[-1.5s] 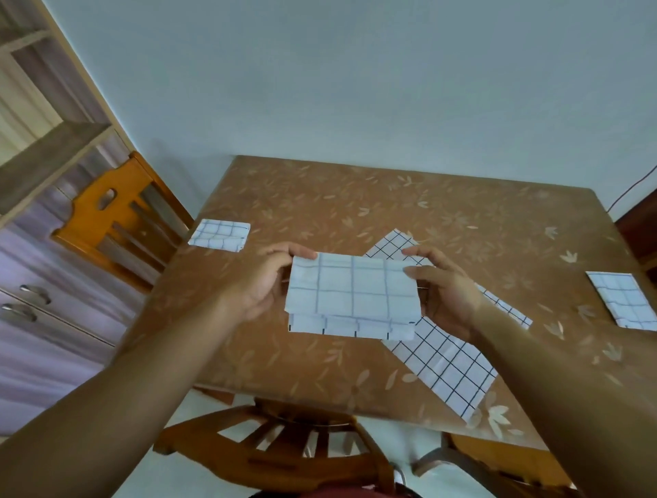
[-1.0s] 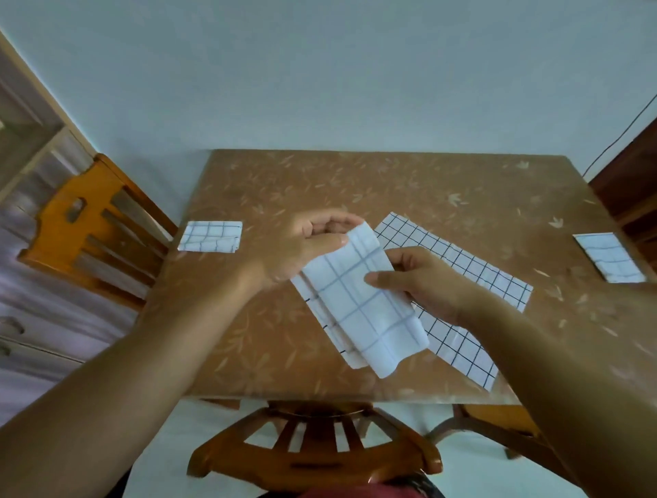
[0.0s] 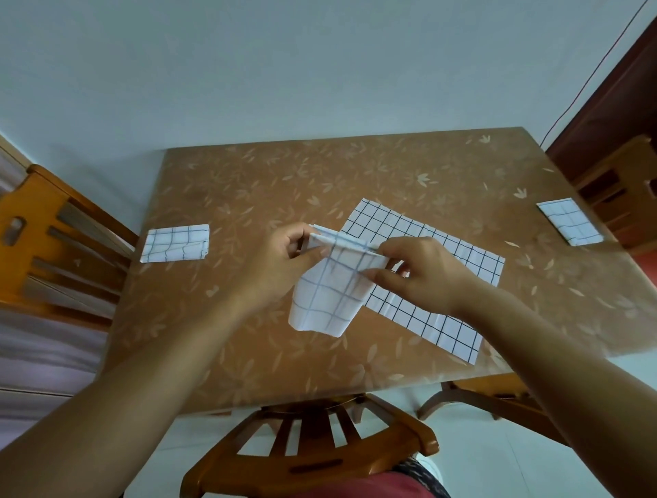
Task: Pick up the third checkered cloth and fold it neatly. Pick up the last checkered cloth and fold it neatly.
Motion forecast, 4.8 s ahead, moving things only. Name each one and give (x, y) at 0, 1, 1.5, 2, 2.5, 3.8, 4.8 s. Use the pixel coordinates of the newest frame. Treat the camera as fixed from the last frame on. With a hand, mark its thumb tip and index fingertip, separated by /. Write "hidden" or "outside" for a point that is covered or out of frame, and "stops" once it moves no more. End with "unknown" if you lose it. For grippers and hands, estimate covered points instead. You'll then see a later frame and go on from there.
white cloth with faint checks: (333, 282) (335, 286) (340, 276) (323, 282) (309, 327) (308, 332) (310, 340)
left hand: (325, 246)/(328, 246) (310, 237)/(315, 234) (328, 257)/(329, 255) (301, 267)/(296, 259) (291, 337)/(297, 314) (308, 341)/(300, 311) (331, 342)/(322, 302)
right hand: (367, 269)/(378, 275) (368, 251)/(369, 256) (364, 257)/(353, 258) (348, 284)/(355, 260) (337, 344)/(326, 324) (310, 340)/(311, 307) (414, 337)/(414, 305)

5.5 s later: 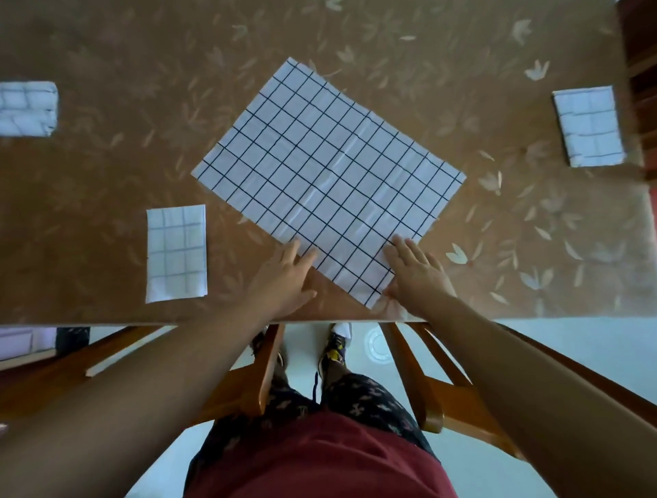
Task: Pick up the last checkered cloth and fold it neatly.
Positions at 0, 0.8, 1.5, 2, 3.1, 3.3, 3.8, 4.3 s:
white cloth with dark checks: (328, 179) (330, 166) (289, 157) (219, 182) (273, 190) (271, 186) (271, 213) (273, 173)
left hand: (315, 289)/(313, 247) (297, 209)/(298, 204) (214, 95)/(254, 110) (95, 92)/(148, 100) (59, 208)/(62, 141) (34, 173)/outside outside outside
right hand: (382, 289)/(388, 241) (388, 170)/(401, 178) (399, 156)/(371, 181) (342, 155)/(343, 148) (355, 175)/(348, 177) (350, 190)/(356, 183) (326, 215)/(320, 200) (344, 208)/(344, 202)

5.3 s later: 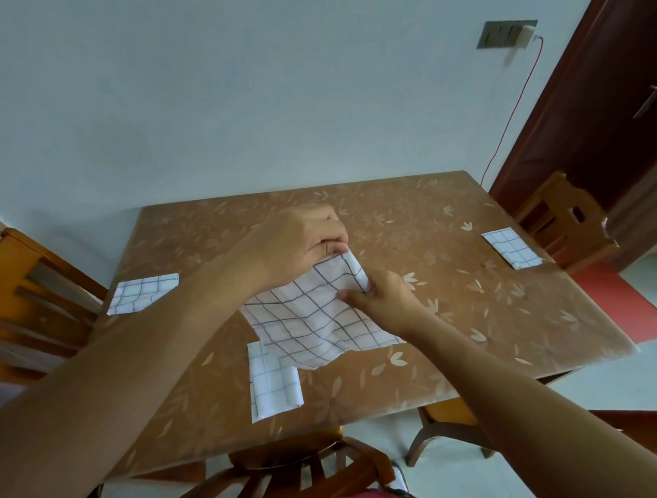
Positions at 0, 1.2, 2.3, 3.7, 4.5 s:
white cloth with dark checks: (320, 313) (343, 290) (335, 288) (341, 294) (336, 286)
left hand: (346, 244)/(339, 249) (296, 273)/(298, 263) (288, 263)/(290, 250) (335, 268)/(335, 272) (312, 256)/(316, 260)
right hand: (342, 294)/(350, 292) (391, 276)/(384, 270) (396, 276)/(393, 266) (364, 257)/(374, 248) (386, 274)/(398, 277)

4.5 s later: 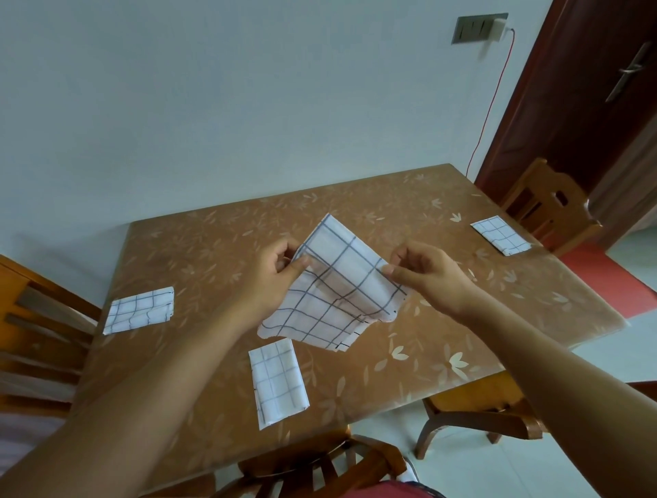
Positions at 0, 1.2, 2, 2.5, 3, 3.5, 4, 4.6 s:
white cloth with dark checks: (334, 285) (321, 292) (386, 271) (458, 273) (469, 277) (465, 251) (462, 259) (452, 251)
left hand: (308, 257)/(311, 261) (291, 267)/(296, 269) (359, 252)/(364, 253) (434, 246)/(436, 240) (443, 247)/(438, 249) (425, 226)/(426, 211) (430, 222)/(420, 214) (416, 252)/(416, 243)
right hand: (382, 270)/(393, 272) (336, 286)/(333, 288) (410, 261)/(417, 269) (456, 246)/(473, 247) (473, 242)/(469, 246) (485, 209)/(496, 202) (473, 237)/(454, 230) (479, 244)/(456, 238)

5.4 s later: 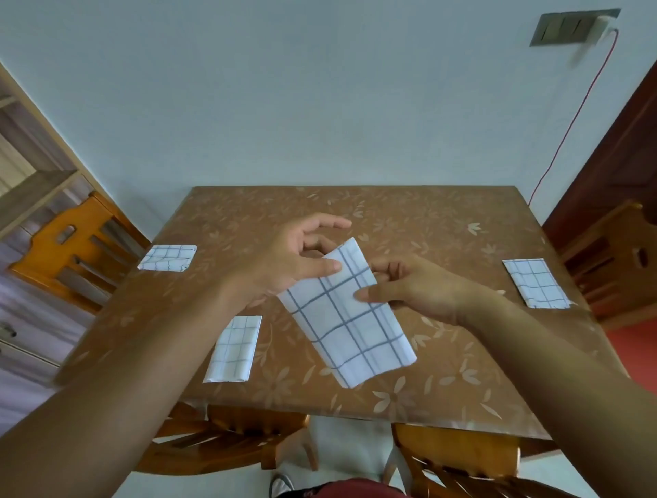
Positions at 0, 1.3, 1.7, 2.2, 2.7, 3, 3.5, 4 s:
white cloth with dark checks: (347, 313) (393, 354) (433, 359) (441, 361) stops
left hand: (337, 266)/(348, 228) (363, 367)/(376, 336) (408, 369)/(417, 350) (422, 371)/(423, 349) (449, 371)/(425, 335) (445, 381)/(426, 334) (440, 395)/(427, 336) (436, 383)/(417, 336)
right hand: (359, 291)/(345, 282) (416, 360)/(414, 347) (457, 370)/(456, 336) (469, 382)/(455, 356) (443, 368)/(440, 339) (444, 370)/(438, 336) (451, 378)/(440, 339) (437, 365)/(442, 335)

